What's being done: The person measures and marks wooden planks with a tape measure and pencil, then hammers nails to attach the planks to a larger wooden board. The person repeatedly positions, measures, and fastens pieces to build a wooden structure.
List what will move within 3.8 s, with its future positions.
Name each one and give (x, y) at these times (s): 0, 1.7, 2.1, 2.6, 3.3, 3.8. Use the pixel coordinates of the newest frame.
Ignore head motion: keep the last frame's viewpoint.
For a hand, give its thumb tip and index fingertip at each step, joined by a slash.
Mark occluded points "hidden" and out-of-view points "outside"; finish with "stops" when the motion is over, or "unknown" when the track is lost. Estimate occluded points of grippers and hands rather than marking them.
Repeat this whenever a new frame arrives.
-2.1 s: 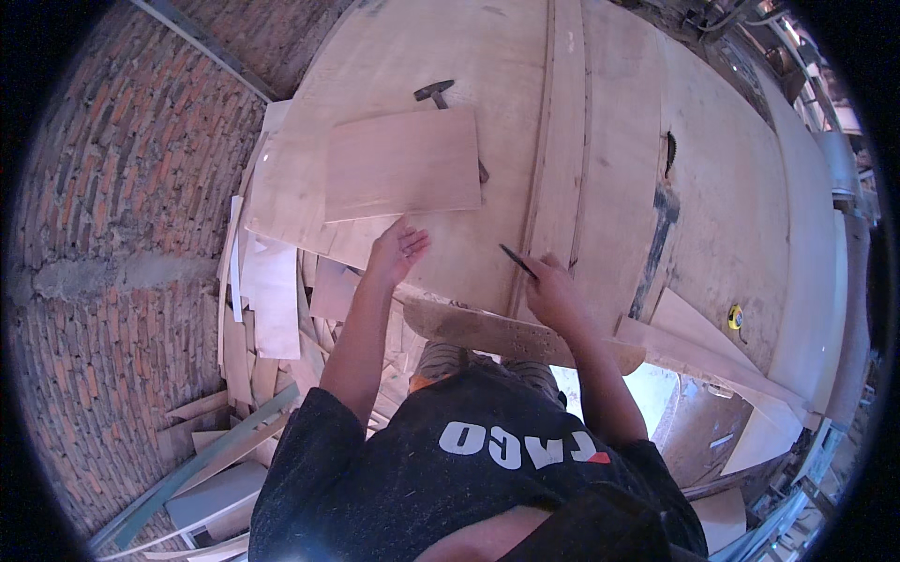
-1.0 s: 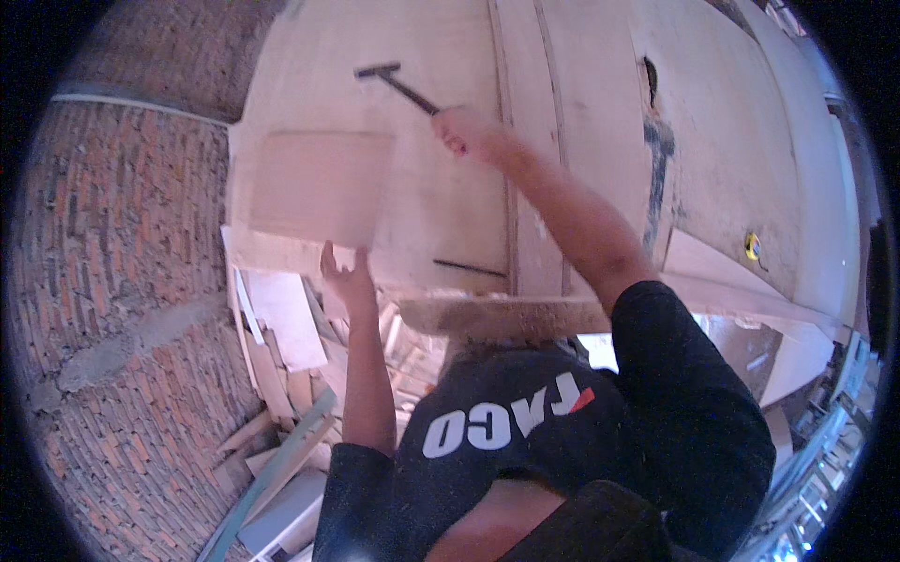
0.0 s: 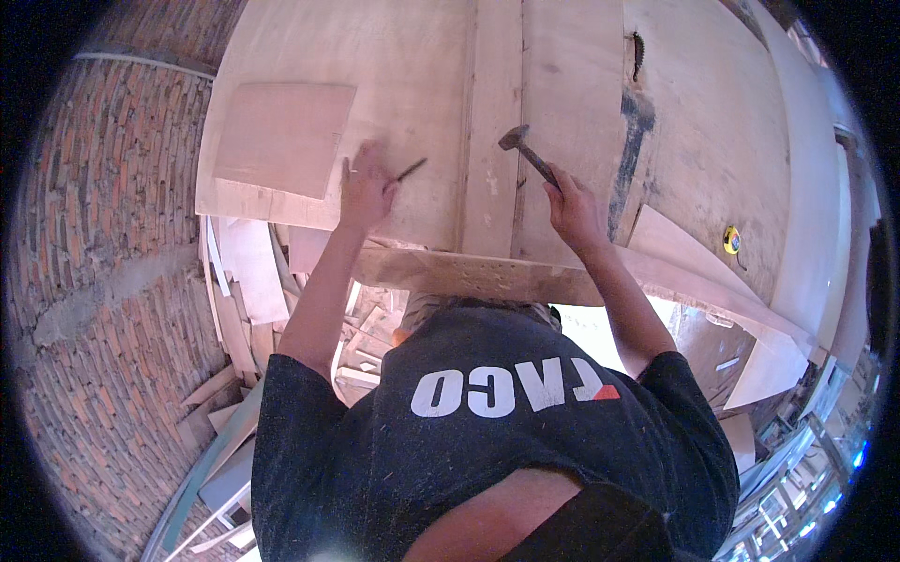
hammer: (543, 169) (548, 180) (570, 114) outside outside outside
black pencil: (406, 173) (366, 146) stops
T-shaped wooden saw fence: (498, 84) (503, 62) (473, 48) (452, 32) (448, 19) (446, 24)
left hand: (399, 190)/(389, 175) (439, 277)/(452, 273) (383, 266)/(395, 261) (386, 281)/(385, 278) (410, 292)/(392, 286) (413, 284)/(393, 280)
right hand: (549, 185)/(551, 166) (556, 204)/(556, 183) (575, 150)/(576, 133) outside outside (529, 18)/outside

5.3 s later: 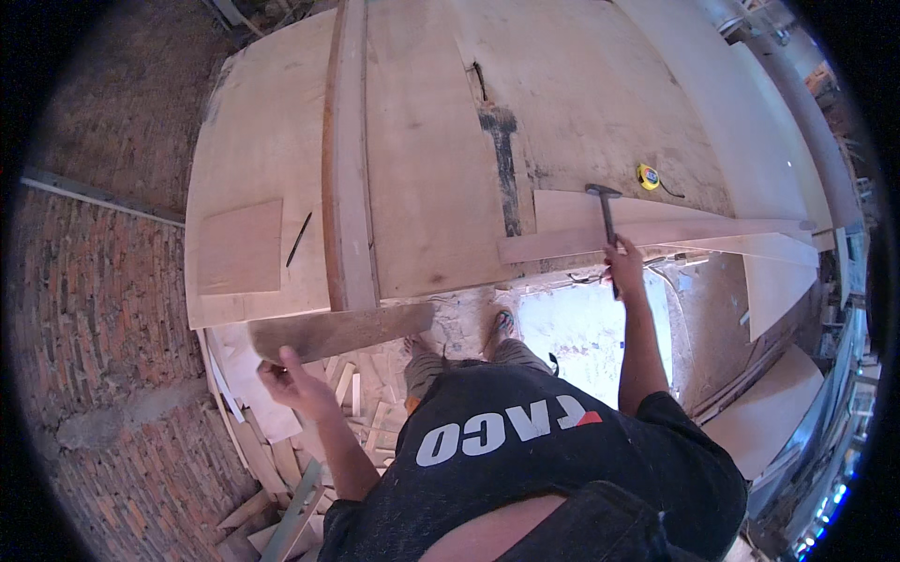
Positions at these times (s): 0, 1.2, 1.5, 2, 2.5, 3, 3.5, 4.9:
hammer: (610, 236) (627, 229) (627, 229) (626, 226) (573, 221) stops
yellow tape measure: (648, 177) (648, 177) (648, 177) (648, 177) (648, 177) (637, 184) (613, 182) (587, 103)
T-shaped wooden saw fence: (345, 126) (371, 129) (379, 143) (398, 125) (400, 109) (455, 48) (490, 29) (490, 29)
left hand: (287, 349)/(279, 350) (334, 326)/(331, 332) (329, 325)/(325, 324) (322, 328)/(310, 335) (359, 335)/(336, 348) (403, 277)/(372, 282) (524, 217)/(515, 216) (398, 339)/(396, 363)
right hand: (606, 246)/(611, 235) (504, 299)/(511, 304) (499, 296)/(505, 308) (633, 272)/(639, 246) (596, 249)/(585, 234) (627, 197)/(631, 174) (600, 203)/(587, 181) (581, 108)/(581, 108)

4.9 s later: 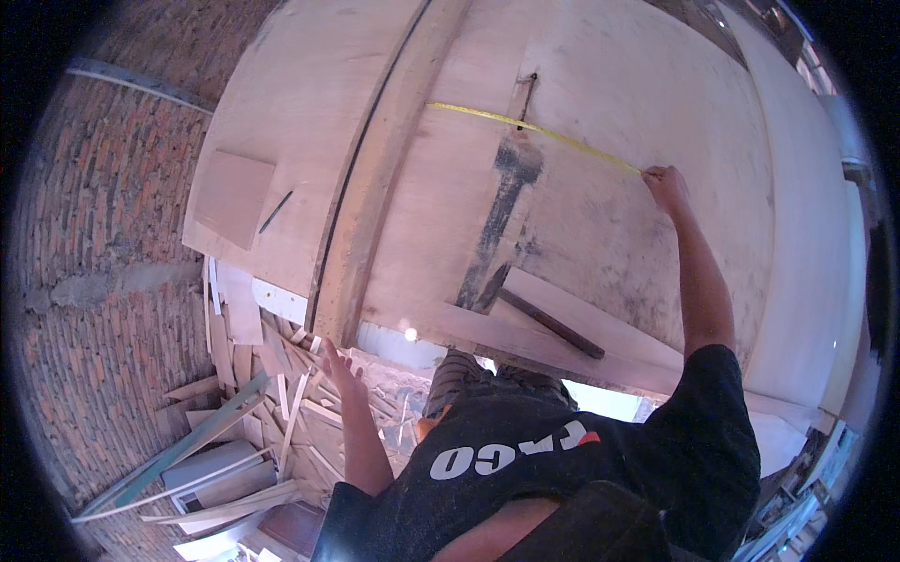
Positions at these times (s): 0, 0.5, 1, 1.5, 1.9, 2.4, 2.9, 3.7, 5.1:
yellow tape measure: (651, 176) (653, 170) (618, 153) (594, 144) (592, 143) (589, 145) stops
T-shaped wooden saw fence: (394, 112) (393, 99) (372, 109) (346, 117) (345, 119) (334, 121) (341, 116) stops
left hand: (328, 339)/(330, 350) (374, 323)/(382, 321) (343, 311)/(354, 307) (323, 306)/(336, 302) stops
right hand: (643, 176)/(645, 175) (649, 171)/(652, 167) (612, 153)/(615, 149) (591, 146)/(594, 142) (592, 144)/(592, 141) (588, 146)/(593, 143) stops

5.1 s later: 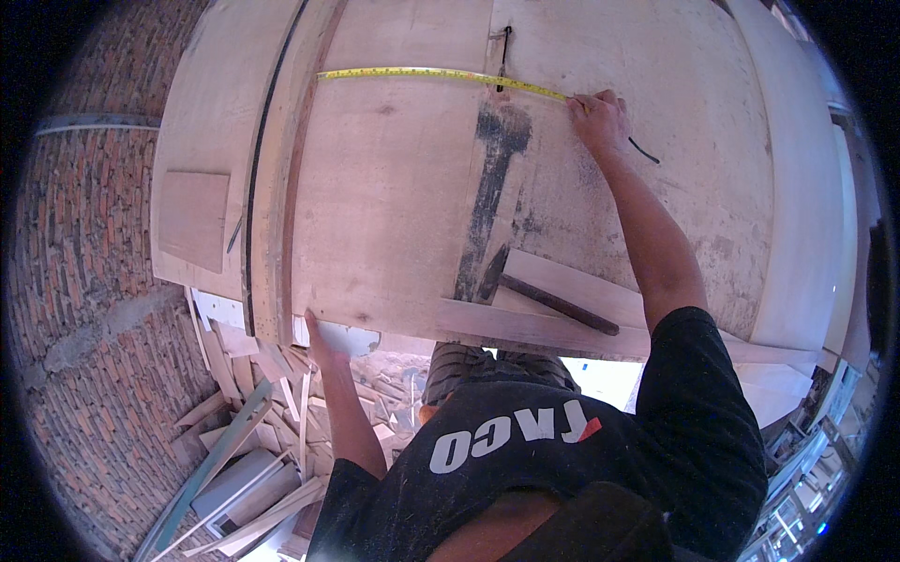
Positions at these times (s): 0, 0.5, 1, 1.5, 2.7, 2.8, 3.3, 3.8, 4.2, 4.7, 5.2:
hammer: (554, 302) (554, 302) (554, 302) (554, 302) (554, 302) (545, 291) (530, 271) (301, 235) (283, 227) (280, 221) (353, 105)
yellow tape measure: (575, 103) (584, 104) (592, 109) (433, 141) (201, 234) stops
T-shaped wooden saw fence: (285, 105) (291, 107) (248, 156) stops
left hand: (306, 312)/(318, 305) (311, 309)/(324, 299) (318, 299)/(321, 308) (345, 341)/(355, 335) (268, 309)/(237, 302) (278, 298)/(233, 295) (307, 270)/(240, 260) (311, 245)/(251, 243) unknown
right hand: (572, 103)/(577, 99) (578, 106)/(583, 101) (584, 106)/(586, 99) (424, 110)/(429, 106) (514, 242)/(532, 225) (541, 273)/(560, 252) (536, 271)/(538, 253) (349, 244)/(328, 212) (330, 235)/(306, 212) (321, 228)/(297, 209) (368, 126)/(366, 100)

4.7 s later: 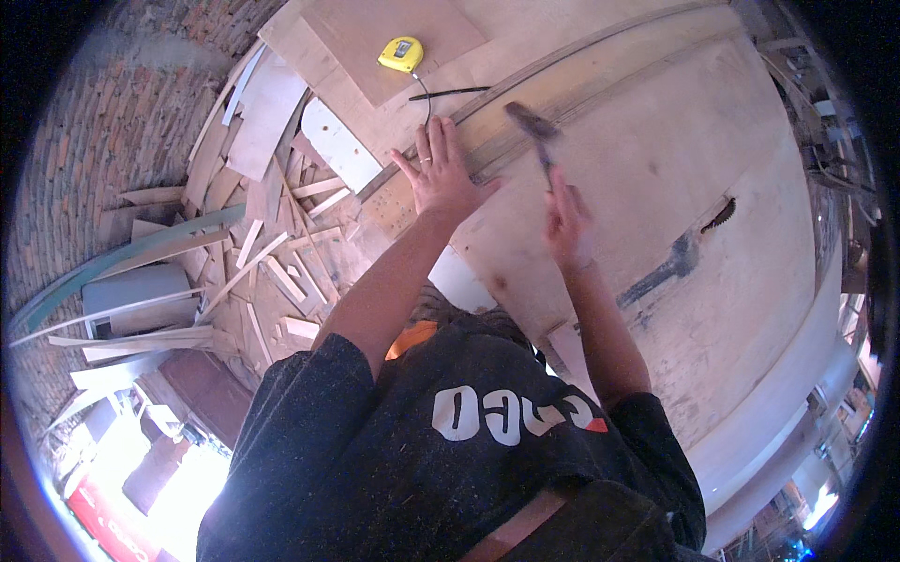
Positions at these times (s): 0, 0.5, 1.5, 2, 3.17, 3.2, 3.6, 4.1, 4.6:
hammer: (546, 162) (642, 140) (720, 49) (698, 52) (556, 16) stops
long narrow plywood strip: (568, 348) (568, 348) (568, 348) (568, 348) (568, 348) (568, 348) (568, 348) (644, 460) (668, 402)
left hand: (498, 180)/(444, 118) (495, 179)/(439, 122) (487, 187)/(433, 126) (484, 190)/(433, 129) (483, 161)/(433, 104) (482, 158)/(433, 103) (546, 311)/(573, 284) (552, 327)/(583, 318) (555, 174)/(580, 162)
right hand: (550, 194)/(556, 163) (626, 156)/(639, 138) (700, 65)/(717, 53) (685, 66)/(696, 50) (518, 377)/(522, 371) (519, 383)/(524, 376) (553, 395)/(559, 393) (598, 441)/(627, 439) (650, 429)/(669, 416)

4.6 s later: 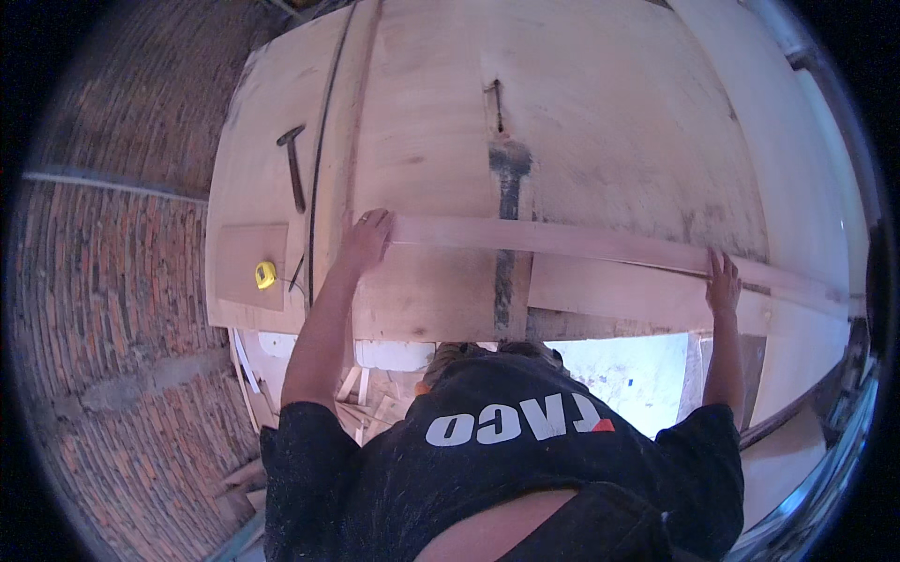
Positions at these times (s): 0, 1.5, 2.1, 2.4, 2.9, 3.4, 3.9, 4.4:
small rectangular plywood panel: (252, 264) (252, 264) (284, 250) (282, 247) (265, 259) (192, 264) (384, 241) (542, 313)
yellow tape measure: (264, 274) (264, 274) (264, 274) (279, 271) (301, 283) (293, 298) stops
long narrow plywood strip: (640, 249) (527, 191) stops
black power cord with plug: hidden hidden hidden hidden hidden hidden (623, 337) (637, 323)
left hand: (386, 239)/(389, 215) (254, 286)/(242, 291) (261, 277)/(246, 270) (252, 273)/(233, 264) (216, 276)/(218, 273) (149, 310)/(147, 298) (244, 264)/(259, 242) (447, 313)/(439, 284)
right hand: (714, 277)/(712, 247) (566, 313)/(572, 301) (294, 291)/(269, 277) (292, 282)/(275, 272) (312, 298)/(296, 279) (335, 320)/(332, 308) (612, 374)/(614, 372) (632, 316)/(631, 315)

